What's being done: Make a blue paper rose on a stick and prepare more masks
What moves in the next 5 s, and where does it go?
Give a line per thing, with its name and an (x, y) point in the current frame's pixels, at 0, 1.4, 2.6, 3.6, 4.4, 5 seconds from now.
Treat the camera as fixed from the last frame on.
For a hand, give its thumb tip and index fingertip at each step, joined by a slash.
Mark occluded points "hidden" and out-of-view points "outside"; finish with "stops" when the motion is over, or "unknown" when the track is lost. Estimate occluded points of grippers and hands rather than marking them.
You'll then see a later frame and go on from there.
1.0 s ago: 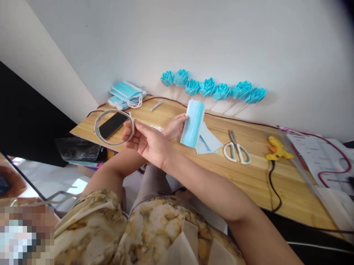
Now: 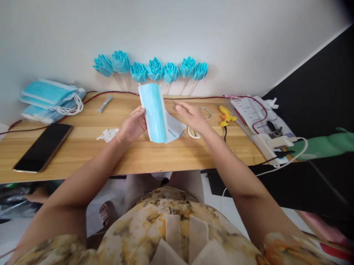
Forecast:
stack of trimmed blue masks: (153, 113) (158, 104) (171, 106) (165, 111) (131, 104) (126, 101)
creased trimmed blue mask: (173, 130) (173, 130) (173, 130) (173, 130) (173, 130) (164, 116)
left hand: (146, 106)/(149, 109) (150, 108)/(152, 103) (161, 126)/(162, 130) (151, 110)/(158, 111) (127, 102)/(130, 98) (121, 100)/(122, 96)
right hand: (175, 108)/(171, 107) (164, 100)/(165, 102) (177, 105)/(176, 105) (176, 101)/(170, 104) (173, 110)/(171, 112) (168, 114)/(171, 114)

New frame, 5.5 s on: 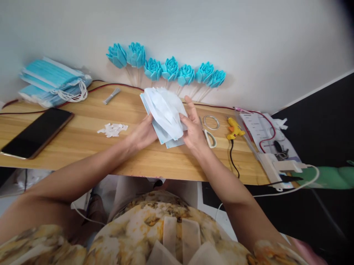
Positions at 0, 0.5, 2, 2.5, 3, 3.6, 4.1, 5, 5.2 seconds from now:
stack of trimmed blue masks: (161, 118) (161, 115) hidden (162, 116) (164, 120) (176, 127) (167, 132) stops
flat trimmed blue mask: (174, 144) (174, 144) (174, 126) (188, 113) hidden hidden hidden hidden hidden
single trimmed blue mask: hidden hidden hidden hidden hidden hidden hidden (33, 62) (45, 49)
right hand: (177, 109)/(183, 96) (172, 115)/(176, 101) (179, 122)/(179, 123) (184, 111)/(186, 100) (172, 117)/(179, 101) (176, 122)/(179, 124) (169, 126)/(170, 131) stops

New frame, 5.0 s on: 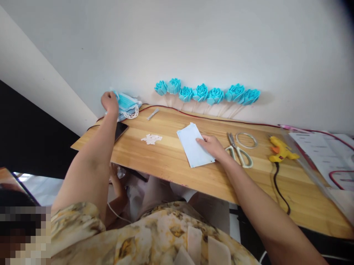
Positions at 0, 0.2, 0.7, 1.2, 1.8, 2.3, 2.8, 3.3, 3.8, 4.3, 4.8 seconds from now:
stack of trimmed blue masks: (195, 145) (195, 145) (199, 139) (199, 137) (205, 121) (204, 118) (203, 127) (200, 127) (200, 129) (200, 124) (204, 128)
single trimmed blue mask: (117, 96) (126, 90) (199, 134) hidden hidden hidden hidden hidden hidden hidden hidden
left hand: (114, 93)/(122, 98) (118, 81)/(125, 84) (190, 141)/(192, 140) (184, 133)/(177, 125) (199, 122)/(193, 117) (195, 126)/(192, 125) (197, 136)/(195, 129) (196, 133)/(191, 127) (200, 136)/(195, 129) (198, 135)/(193, 132) (185, 120)/(191, 124)
right hand: (197, 139)/(198, 144) (197, 139)/(199, 144) (200, 131)/(199, 133) (202, 131)/(203, 134) (202, 133)/(200, 125) (207, 129)/(206, 126) (213, 125)/(210, 132) (211, 126)/(216, 121) (213, 126)/(215, 121) (198, 137)/(199, 138) (204, 133)/(209, 140)

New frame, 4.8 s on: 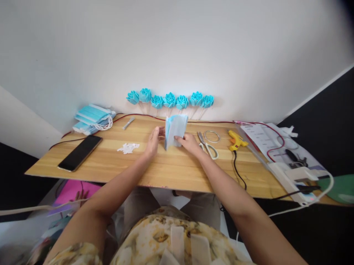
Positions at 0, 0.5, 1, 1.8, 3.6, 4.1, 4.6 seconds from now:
stack of trimmed blue masks: (176, 131) (172, 129) (171, 131) (172, 134) (170, 132) (172, 130) (169, 128)
left hand: (158, 126)/(165, 128) (168, 131)/(164, 128) (169, 136)/(166, 133) (168, 138)/(167, 136) (166, 138)/(166, 133) (170, 137)/(168, 131) (169, 137)/(166, 136)
right hand: (176, 135)/(182, 141) (174, 137)/(181, 144) (179, 131)/(178, 133) (184, 111)/(184, 101) unknown

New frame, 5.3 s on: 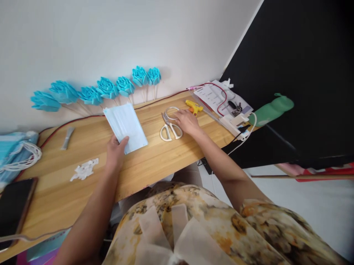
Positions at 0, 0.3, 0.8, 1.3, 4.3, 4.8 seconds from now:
stack of trimmed blue masks: (126, 127) (127, 129) (128, 128) (127, 128) (132, 131) (132, 130)

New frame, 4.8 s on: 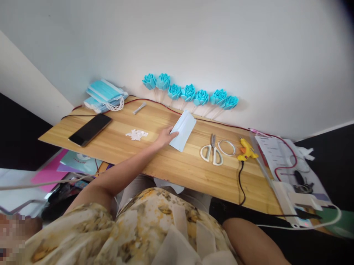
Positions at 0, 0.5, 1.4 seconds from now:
stack of trimmed blue masks: (183, 130) (190, 119) (184, 127)
left hand: (177, 132)/(178, 132) (179, 128)/(179, 123) (173, 135)/(175, 130)

